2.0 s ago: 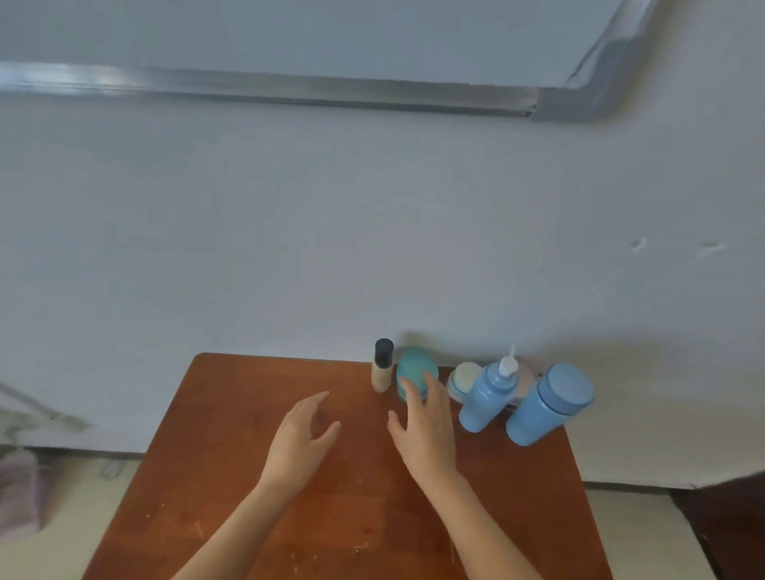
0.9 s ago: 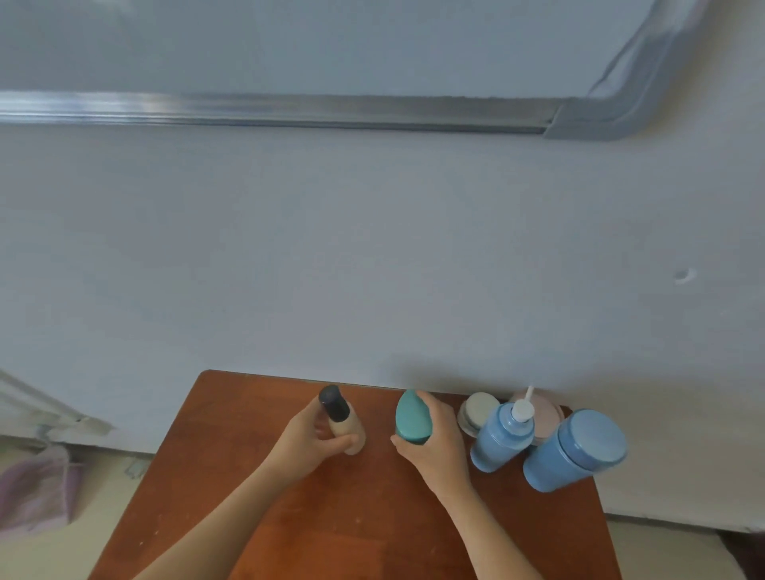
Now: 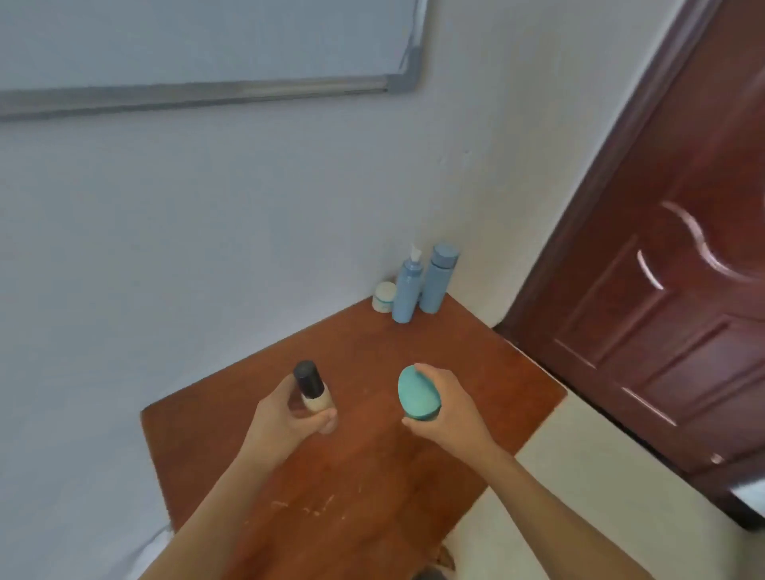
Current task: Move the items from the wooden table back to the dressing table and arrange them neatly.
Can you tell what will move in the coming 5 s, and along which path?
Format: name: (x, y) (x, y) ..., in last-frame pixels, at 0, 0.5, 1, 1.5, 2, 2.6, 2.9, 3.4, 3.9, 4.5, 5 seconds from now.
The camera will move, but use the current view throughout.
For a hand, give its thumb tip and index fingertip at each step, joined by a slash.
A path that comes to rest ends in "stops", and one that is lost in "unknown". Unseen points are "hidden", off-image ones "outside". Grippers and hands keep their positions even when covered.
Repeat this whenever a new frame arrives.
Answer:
beige foundation bottle with black cap: (316, 396) outside hidden hidden hidden hidden hidden outside outside outside outside
teal jar: (418, 393) outside hidden hidden hidden hidden hidden outside outside outside outside
left hand: (333, 416)/(320, 393) outside unknown
right hand: (398, 421)/(410, 366) outside unknown

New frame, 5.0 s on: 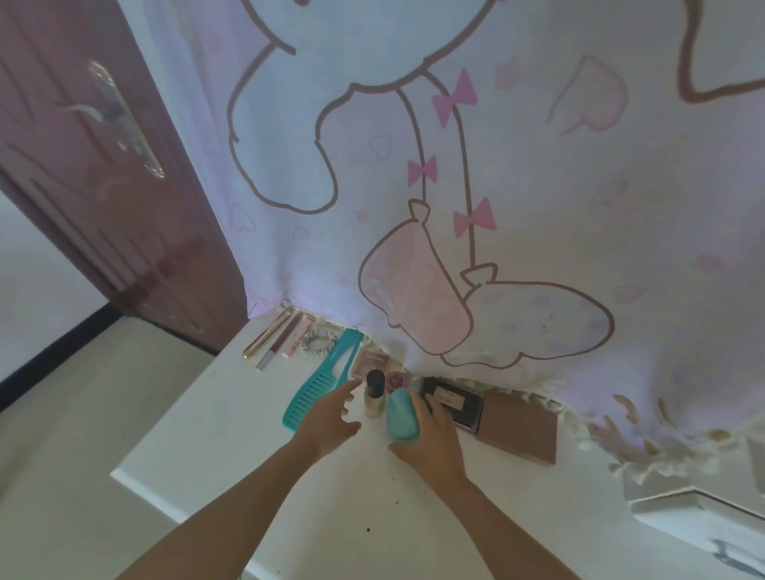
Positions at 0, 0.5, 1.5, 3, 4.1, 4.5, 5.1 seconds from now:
left hand: (362, 424)/(359, 378) (344, 454)/(338, 417) outside unknown
right hand: (386, 441)/(410, 384) (398, 480)/(426, 425) outside unknown

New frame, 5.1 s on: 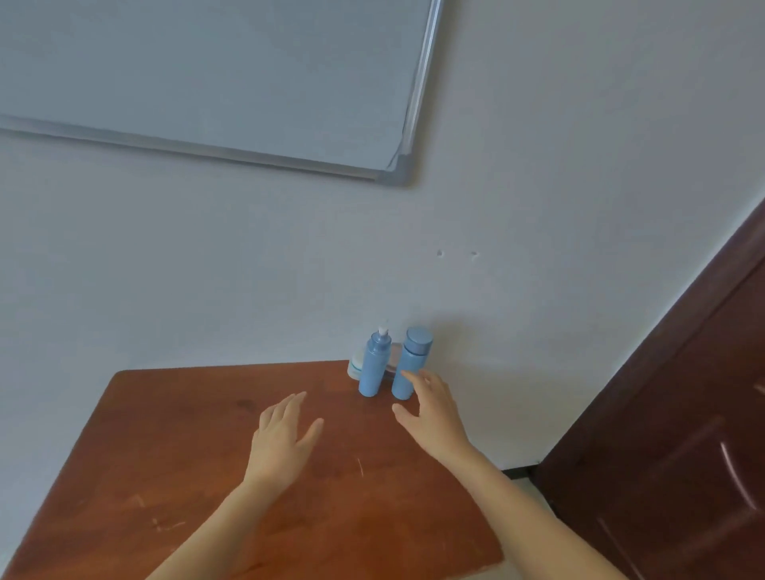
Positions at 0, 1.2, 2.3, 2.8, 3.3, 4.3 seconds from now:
blue pump bottle: (374, 365) (375, 359) (331, 405) (370, 482) outside hidden
blue bottle with round cap: (410, 362) (409, 362) (410, 402) (468, 568) hidden hidden
left hand: (316, 415)/(301, 386) (389, 360)/(384, 334) (343, 398)/(333, 369) (378, 488)/(390, 437) outside unknown
right hand: (394, 401)/(399, 367) (394, 362)/(414, 329) (390, 393)/(409, 361) (437, 536)/(482, 504) unknown

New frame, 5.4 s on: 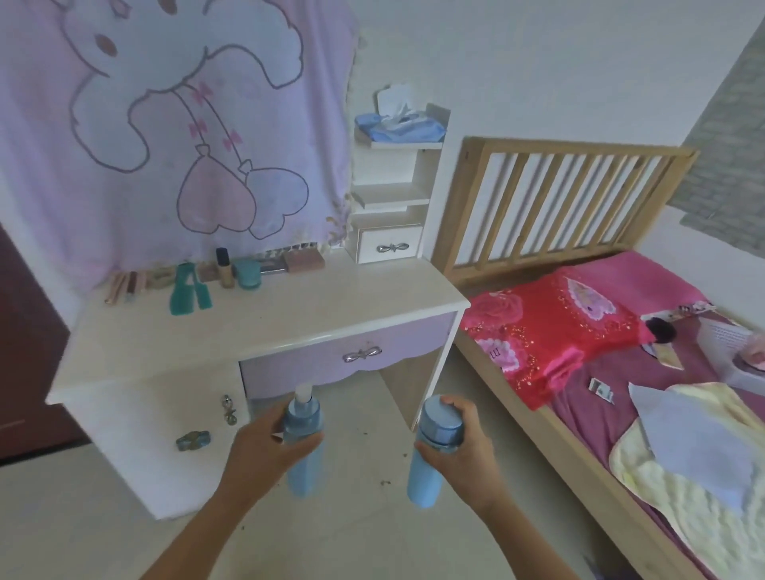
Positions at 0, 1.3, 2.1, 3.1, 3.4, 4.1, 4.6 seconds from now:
blue pump bottle: (302, 444) (332, 243) (338, 225) (332, 224) stops
blue bottle with round cap: (433, 451) (387, 238) (381, 234) (349, 231) (345, 228) stops
left hand: (318, 439)/(310, 411) (333, 253)/(326, 237) (341, 235)/(333, 226) (339, 230)/(330, 220) (327, 234)/(327, 224) (317, 238)/(311, 228) (285, 253)/(270, 242)
right hand: (416, 450)/(438, 406) (377, 247)/(387, 217) (371, 247)/(378, 222) (341, 243)/(350, 224) (340, 241)/(347, 222) (346, 245)/(353, 219) (327, 257)/(323, 235)

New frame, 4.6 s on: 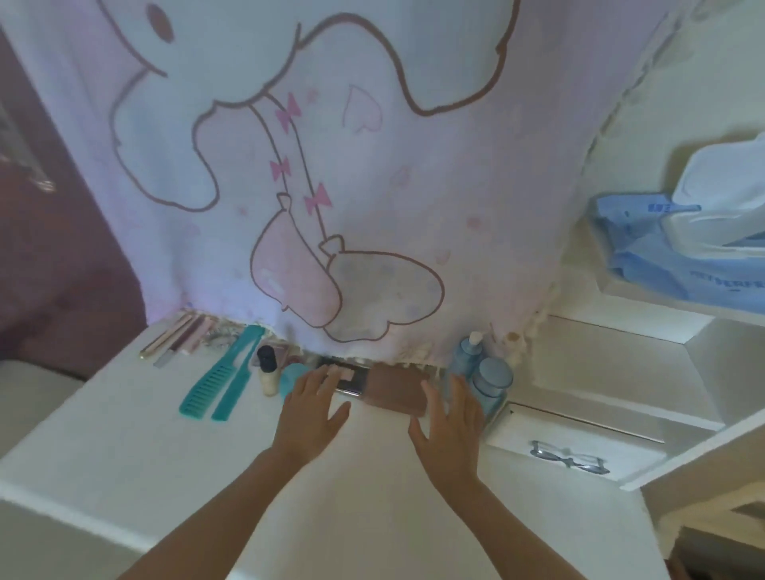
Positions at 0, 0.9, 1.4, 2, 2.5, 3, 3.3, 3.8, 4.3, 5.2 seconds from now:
right hand: (415, 436)/(426, 393) outside unknown

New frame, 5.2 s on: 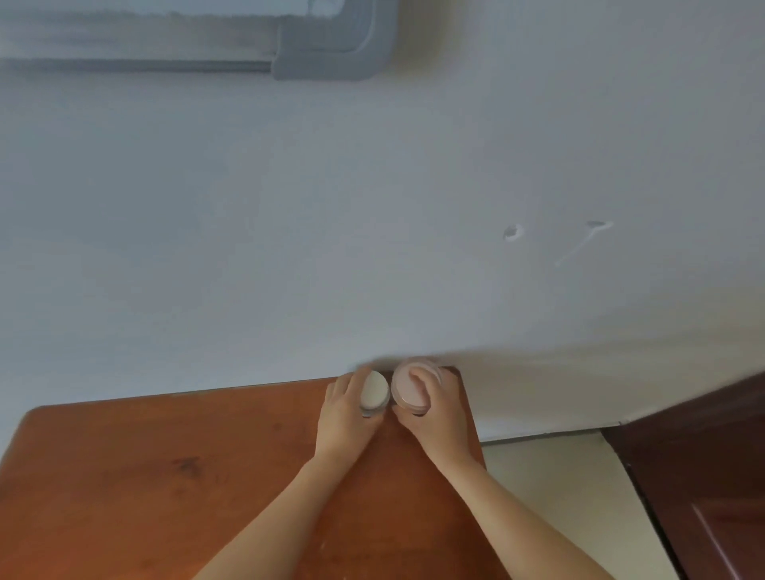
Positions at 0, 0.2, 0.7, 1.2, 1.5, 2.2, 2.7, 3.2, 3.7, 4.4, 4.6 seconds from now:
small white jar: (373, 392) (375, 395) (387, 466) outside outside hidden hidden hidden hidden hidden hidden
pink jar: (415, 386) (426, 393) (487, 472) outside hidden hidden hidden hidden hidden hidden hidden
left hand: (385, 402)/(368, 364) (390, 403)/(368, 361) (416, 479)/(387, 420) outside outside unknown
right hand: (395, 408)/(407, 372) (404, 413)/(416, 378) (457, 501)/(475, 452) outside unknown

